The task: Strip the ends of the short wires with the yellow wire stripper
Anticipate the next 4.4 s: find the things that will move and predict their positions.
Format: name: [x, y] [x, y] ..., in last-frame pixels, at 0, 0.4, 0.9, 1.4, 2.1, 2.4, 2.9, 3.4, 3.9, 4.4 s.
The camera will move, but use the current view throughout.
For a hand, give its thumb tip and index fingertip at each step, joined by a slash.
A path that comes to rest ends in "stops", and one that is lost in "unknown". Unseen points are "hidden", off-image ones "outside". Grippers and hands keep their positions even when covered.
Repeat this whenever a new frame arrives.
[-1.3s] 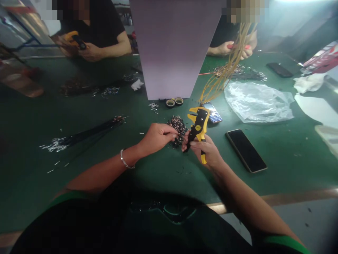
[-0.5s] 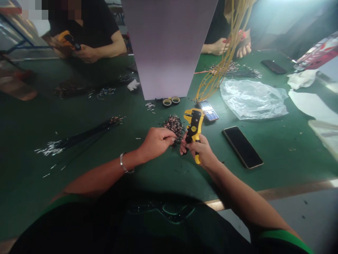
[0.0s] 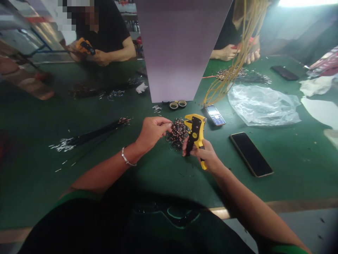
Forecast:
yellow and black wire stripper: [196, 135] [192, 136] [195, 135] [192, 137] [192, 140] [190, 140] [187, 137] [187, 137] [193, 139] [191, 141]
short black wire: [173, 125] [176, 128] [180, 135] [183, 140] [184, 141] [183, 141] [180, 136] [178, 134] [174, 128] [174, 129]
left hand: [172, 125]/[174, 126] [176, 129]/[177, 130] [176, 137]/[179, 141] [182, 141]/[184, 148] [181, 142]/[184, 147] [181, 142]/[182, 147] [178, 140]/[182, 140] [175, 136]/[178, 137] [171, 128]/[172, 129] [173, 131]/[173, 133]
right hand: [191, 153]/[187, 143] [187, 155]/[183, 145] [188, 154]/[186, 144] [186, 155]/[183, 147] [186, 155]/[187, 150] [185, 154]/[186, 150] [185, 151]/[185, 147] [184, 150]/[184, 147] [189, 158]/[184, 148] [189, 162]/[183, 152]

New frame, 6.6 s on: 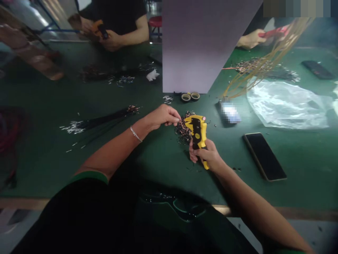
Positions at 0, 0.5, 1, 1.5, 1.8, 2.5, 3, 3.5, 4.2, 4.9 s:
left hand: [176, 122]/[178, 122] [182, 122]/[184, 121] [183, 121]/[183, 118] [183, 124]/[184, 120] [182, 124]/[184, 121] [182, 124]/[183, 123] [179, 121]/[183, 121] [178, 120]/[181, 119] [178, 119]/[181, 119] [179, 115]/[181, 116]
right hand: [191, 152]/[191, 144] [197, 151]/[194, 141] [197, 155]/[190, 143] [198, 160]/[189, 147] [198, 159]/[191, 149] [196, 158]/[193, 151] [190, 156]/[191, 150] [188, 155]/[189, 148] [188, 151]/[190, 145] [194, 150]/[195, 142]

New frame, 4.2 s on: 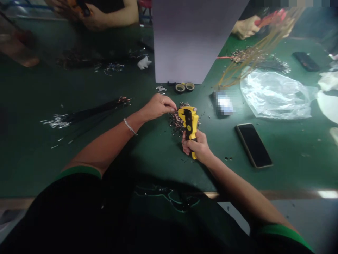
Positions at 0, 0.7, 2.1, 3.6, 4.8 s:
yellow and black wire stripper: [191, 127] [200, 123] [204, 124] [198, 129] [192, 126]
right hand: [185, 143]/[186, 137] [191, 141]/[191, 133] [196, 144]/[188, 128] [188, 141]/[188, 134] [185, 138]/[187, 133]

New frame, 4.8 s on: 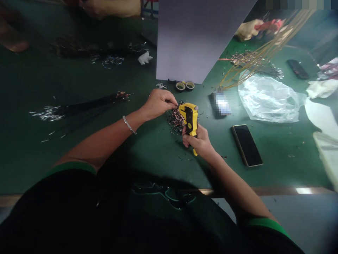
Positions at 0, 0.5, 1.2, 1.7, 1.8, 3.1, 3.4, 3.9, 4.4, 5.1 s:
yellow and black wire stripper: [191, 125] [195, 125] [203, 121] [200, 119] [198, 120] [198, 122] [198, 122] [197, 125] [199, 126] [196, 147]
short black wire: [178, 107] [179, 108] [180, 104] [183, 117] [177, 121] [172, 133] [172, 134] [170, 128] [162, 118] [162, 119]
left hand: [176, 106]/[177, 106] [176, 108]/[176, 108] [177, 102]/[179, 107] [180, 114]/[179, 119] [175, 119]/[174, 122] [169, 131]/[169, 134] [168, 134]/[168, 138] [163, 129]/[165, 133] [160, 119]/[161, 122] [160, 120]/[161, 123]
right hand: [183, 136]/[186, 132] [186, 137]/[188, 131] [193, 133]/[193, 124] [196, 127]/[200, 120] [196, 127]/[201, 121] [179, 136]/[177, 139] [184, 136]/[180, 139] [197, 125]/[195, 125] [199, 135]/[201, 125] [199, 157]/[199, 145]

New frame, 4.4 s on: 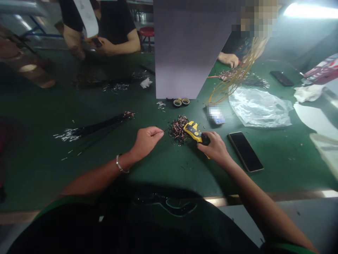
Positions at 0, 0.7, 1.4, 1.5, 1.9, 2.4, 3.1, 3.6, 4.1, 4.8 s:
yellow and black wire stripper: [198, 136] [197, 155] [201, 135] [204, 135] [208, 145] [208, 147] [194, 136] [194, 139] [206, 134] [191, 140]
short black wire: [164, 132] [164, 133] [163, 130] [163, 130] [163, 130] [165, 131] [164, 129] [166, 128] [167, 126] [173, 130]
left hand: [163, 133]/[164, 135] [163, 134]/[164, 136] [161, 131]/[162, 133] [161, 131]/[162, 132] [162, 132]/[163, 133] [162, 132]/[163, 133] [161, 129]/[162, 130] [162, 129]/[165, 130] [163, 128]/[166, 129] [169, 131]/[172, 133]
right hand: [199, 144]/[201, 135] [201, 165]/[200, 154] [201, 139]/[196, 137] [206, 141]/[197, 138] [205, 156]/[199, 144] [200, 163]/[196, 149] [187, 153]/[182, 141] [190, 155]/[183, 144] [197, 149]/[191, 138] [188, 159]/[180, 148]

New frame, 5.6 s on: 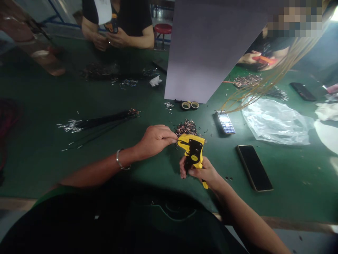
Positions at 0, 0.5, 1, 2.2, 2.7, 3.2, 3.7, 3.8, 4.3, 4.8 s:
yellow and black wire stripper: [195, 157] [195, 158] [193, 159] [190, 155] [190, 154] [190, 155] [190, 153] [189, 153] [203, 149] [189, 156]
short black wire: [178, 139] [177, 140] [178, 139] [179, 134] [179, 134] [178, 134] [178, 134] [177, 133] [175, 132] [175, 130]
left hand: [176, 139]/[178, 144] [176, 141]/[177, 145] [175, 139]/[178, 141] [176, 135]/[179, 137] [174, 135]/[178, 137] [176, 134]/[178, 136] [175, 134]/[178, 136] [174, 133]/[177, 135] [172, 132]/[174, 135] [173, 132]/[174, 134]
right hand: [188, 173]/[182, 164] [187, 173]/[185, 170] [184, 173]/[185, 169] [183, 169]/[184, 165] [184, 170]/[184, 164] [183, 170]/[184, 164] [183, 168]/[184, 164] [184, 169]/[185, 164] [194, 164]/[194, 157] [190, 167]/[188, 159]

